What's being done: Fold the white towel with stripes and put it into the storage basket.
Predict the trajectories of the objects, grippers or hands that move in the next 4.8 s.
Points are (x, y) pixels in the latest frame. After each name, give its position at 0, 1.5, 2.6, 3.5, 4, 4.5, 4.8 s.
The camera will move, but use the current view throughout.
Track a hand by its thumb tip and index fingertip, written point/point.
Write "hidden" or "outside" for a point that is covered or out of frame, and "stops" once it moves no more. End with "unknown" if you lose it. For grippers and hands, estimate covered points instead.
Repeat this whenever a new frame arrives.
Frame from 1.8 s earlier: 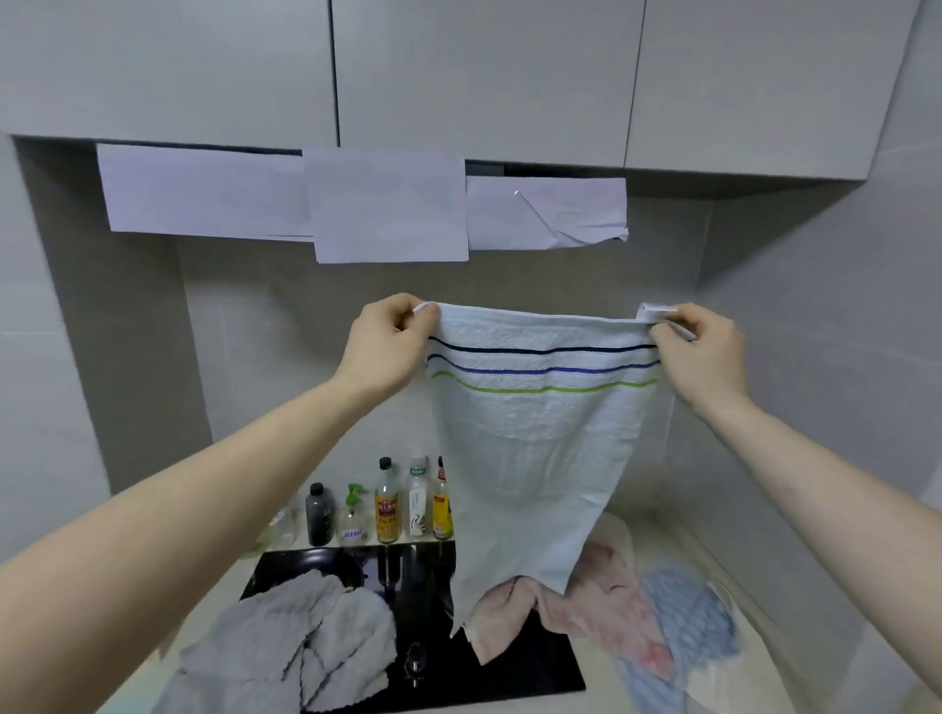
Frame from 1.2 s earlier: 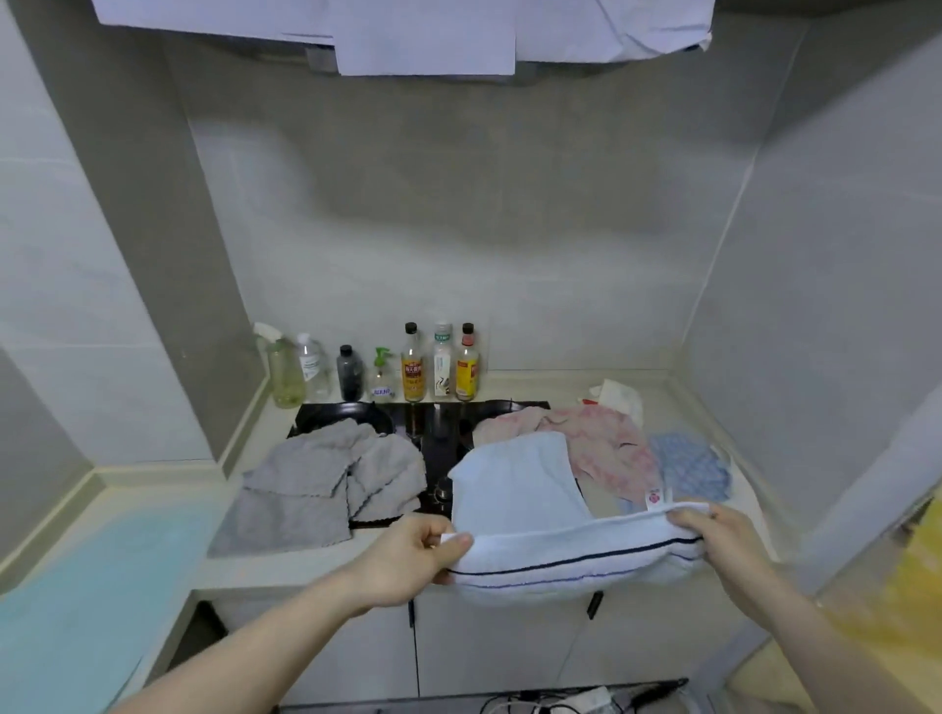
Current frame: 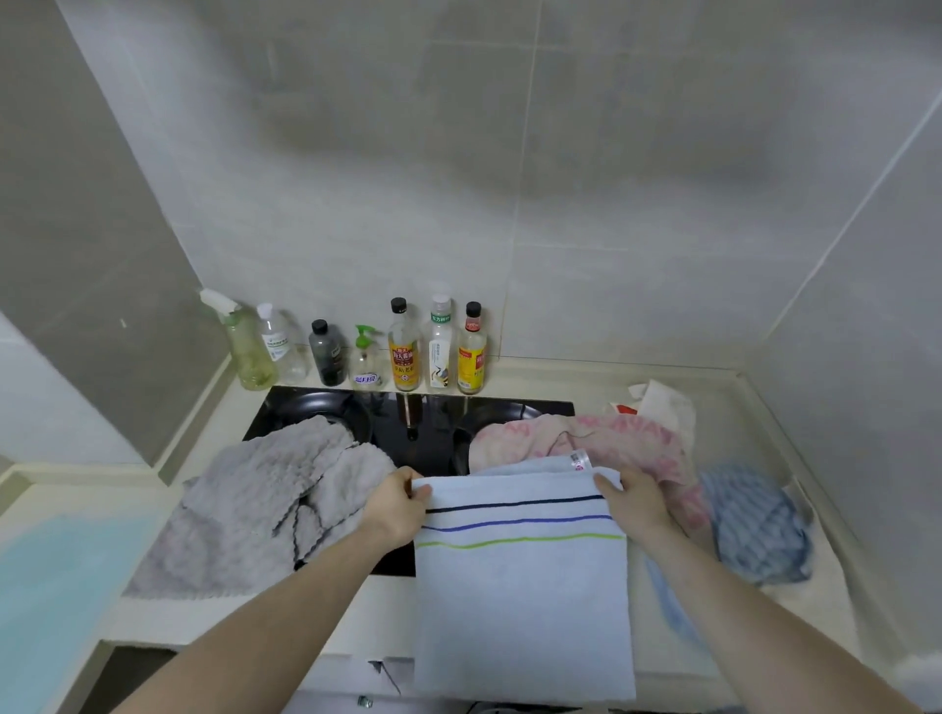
white towel with thin stripes: (523, 581) (514, 558) (518, 564) (530, 608) (521, 613) stops
left hand: (423, 484)/(421, 497) (448, 482)/(451, 469) (463, 500)/(461, 494) (434, 571)/(456, 571) (423, 652)/(441, 647) (444, 668)/(442, 656) (467, 666)/(465, 647)
right hand: (599, 479)/(600, 498) (568, 463)/(562, 453) (591, 463)/(579, 460) (626, 569)/(607, 564) (625, 664)/(608, 660) (629, 689)/(617, 680) (616, 668)/(607, 657)

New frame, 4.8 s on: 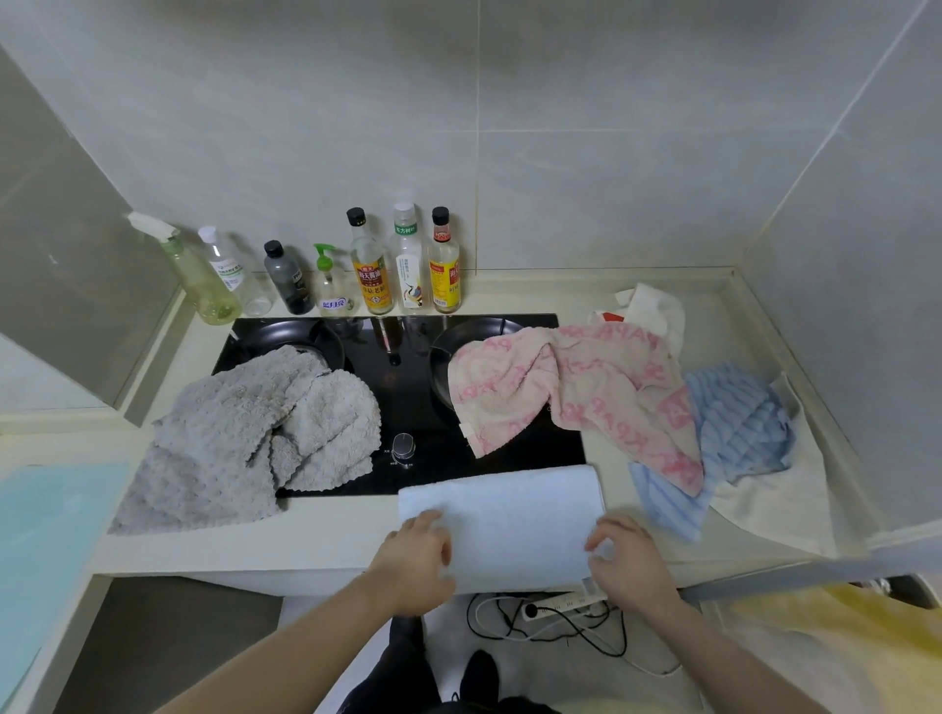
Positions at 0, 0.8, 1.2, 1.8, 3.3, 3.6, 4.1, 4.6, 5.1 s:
white towel with thin stripes: (505, 527) (510, 522) (515, 527) (510, 527) (473, 541) (479, 541) (482, 525) (487, 500) (493, 508)
left hand: (451, 572)/(449, 556) (471, 575)/(490, 516) (466, 565)/(487, 514) (445, 566)/(462, 513) (442, 522)/(417, 493) (438, 514)/(416, 500) (446, 503)/(441, 490) (445, 495)/(455, 482) (462, 539)/(468, 514)
right hand: (597, 563)/(588, 554) (560, 533)/(580, 496) (578, 515)/(584, 512) (556, 493)/(553, 500) (490, 521)/(486, 493) (498, 501)/(514, 481) (514, 477)/(498, 467) (511, 475)/(512, 466) (528, 512)/(513, 485)

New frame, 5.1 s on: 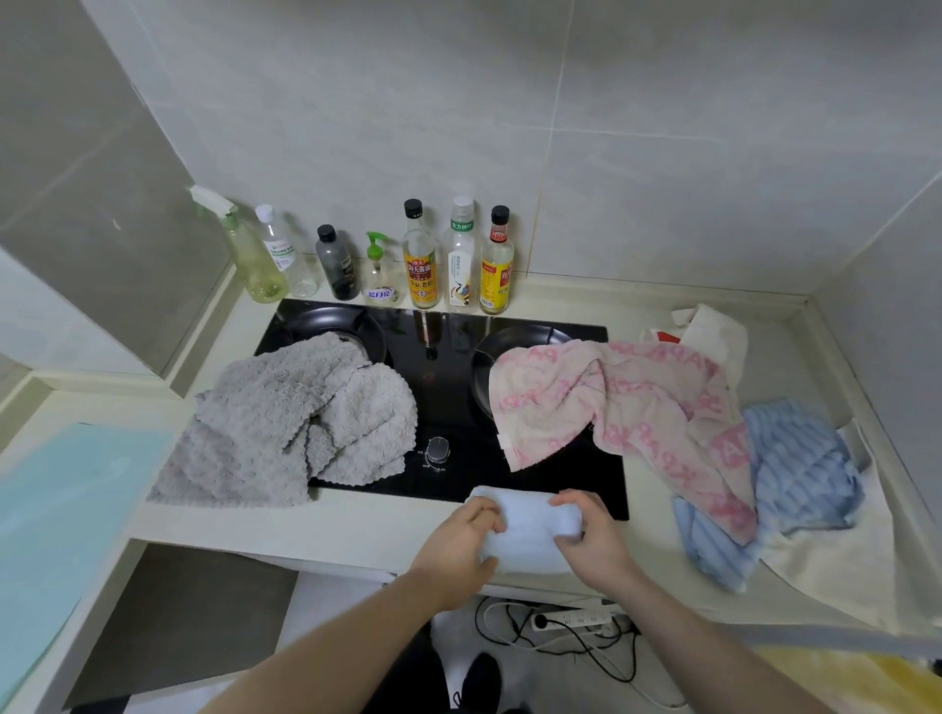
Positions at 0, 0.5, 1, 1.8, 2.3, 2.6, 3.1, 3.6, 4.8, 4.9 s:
white towel with thin stripes: (527, 530) (526, 532) (524, 538) (253, 651) outside hidden hidden hidden hidden hidden
left hand: (492, 559)/(500, 533) (492, 521)/(481, 510) (476, 546)/(471, 529) (201, 685)/(166, 687) outside unknown
right hand: (563, 540)/(550, 510) (550, 546)/(570, 501) (555, 554)/(570, 526) (310, 646)/(311, 613) outside outside unknown

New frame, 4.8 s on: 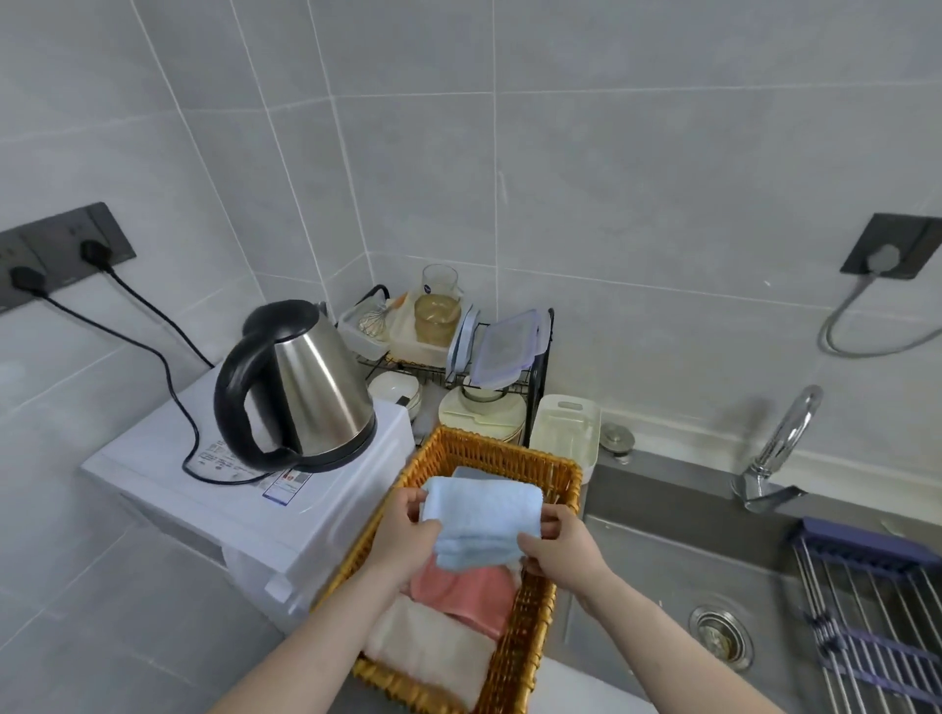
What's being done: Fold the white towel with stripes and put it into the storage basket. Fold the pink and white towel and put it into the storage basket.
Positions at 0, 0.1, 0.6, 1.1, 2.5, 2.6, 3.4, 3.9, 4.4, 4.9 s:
white towel with thin stripes: (481, 520) (485, 506) (497, 479) (492, 483) hidden hidden hidden hidden hidden hidden
left hand: (433, 524)/(430, 496) (440, 508)/(437, 483) (459, 474)/(461, 455) (460, 509)/(480, 481) unknown
right hand: (521, 538)/(536, 514) (526, 525)/(540, 500) (526, 499)/(536, 478) (504, 536)/(513, 493) unknown

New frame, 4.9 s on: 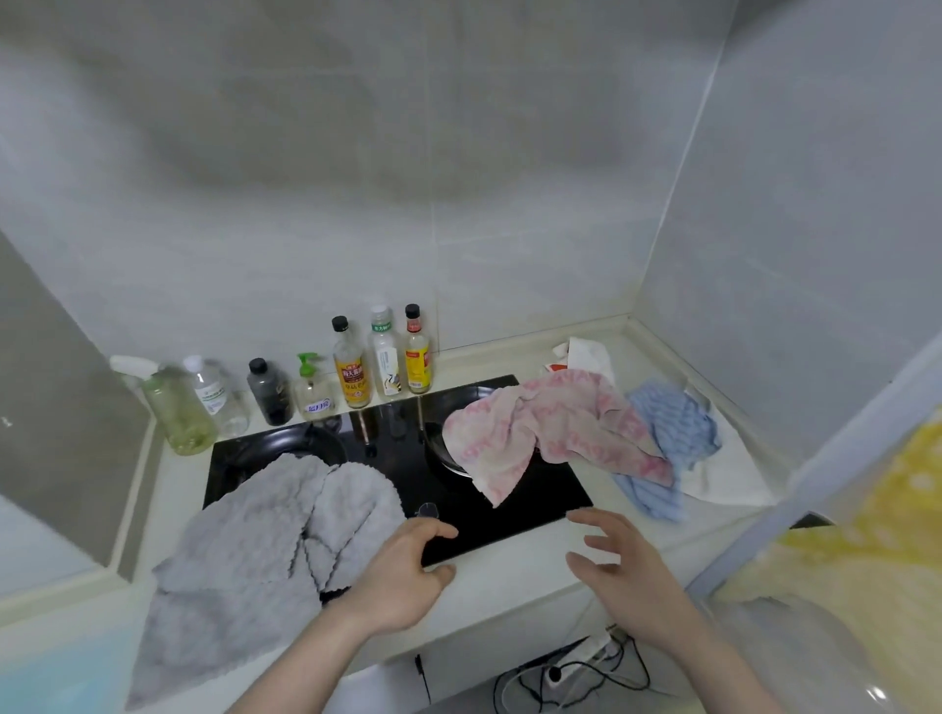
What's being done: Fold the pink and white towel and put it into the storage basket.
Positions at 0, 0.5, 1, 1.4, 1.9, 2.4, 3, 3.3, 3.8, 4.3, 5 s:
pink and white towel: (552, 424) (552, 424) (557, 421) (582, 395) (582, 394) (590, 383) (577, 375) (591, 363) (554, 378) (519, 351) (553, 258)
left hand: (449, 565)/(457, 532) (500, 489)/(496, 475) (509, 482)/(512, 458) (551, 372)/(563, 340) (566, 325)/(577, 289) (583, 352)/(577, 321) (596, 336)/(574, 284) (594, 317)/(579, 324) (585, 211)/(577, 223) (598, 175)/(588, 189) (525, 41)/(508, 52)
right hand: (571, 552)/(566, 515) (586, 470)/(583, 442) (621, 461)/(616, 438) (586, 402)/(587, 369) (616, 299)/(620, 309) (639, 194)/(640, 224) (640, 186)/(627, 204) (629, 175)/(624, 200) (624, 266)/(633, 268) (610, 275)/(606, 272) (701, 49)/(704, 37)

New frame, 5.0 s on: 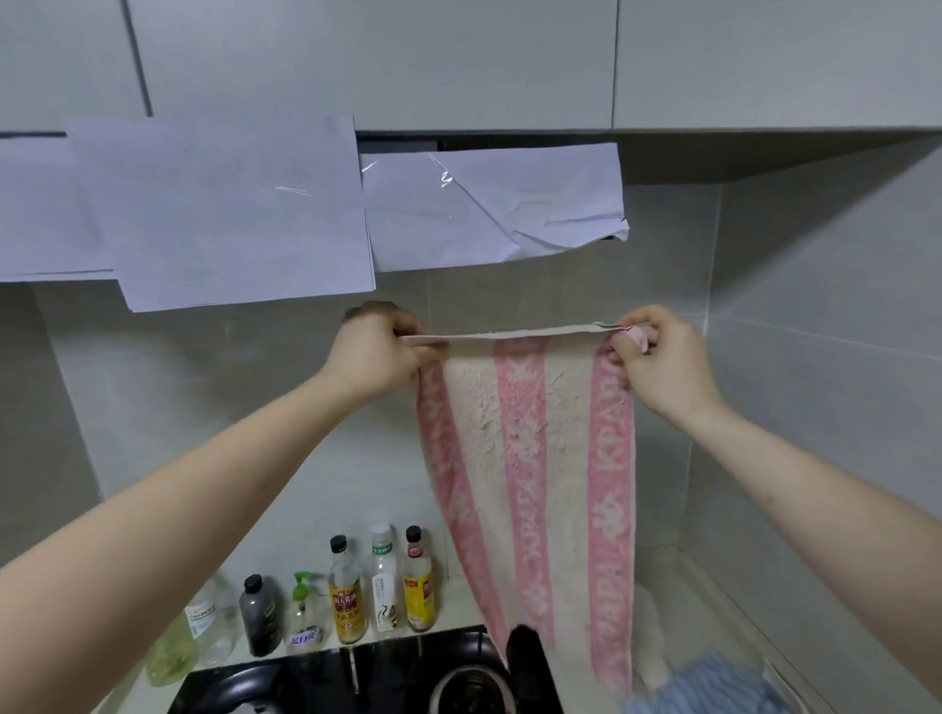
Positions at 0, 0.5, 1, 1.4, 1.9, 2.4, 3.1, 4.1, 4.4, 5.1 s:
pink and white towel: (533, 501) (537, 586) outside outside outside outside outside outside outside outside
left hand: (446, 346)/(432, 355) (457, 537)/(449, 538) outside outside (425, 713)/outside (426, 669)/(429, 683) (432, 668)/(430, 671) (435, 713)/(437, 673) (437, 704)/(440, 660) (437, 668)/(433, 671)
right hand: (620, 339)/(616, 332) (667, 518)/(663, 522) outside outside outside/(582, 713) (593, 690)/(592, 693) (575, 654)/(574, 665) (540, 691)/(546, 661) (540, 695)/(532, 680) (548, 677)/(551, 676)

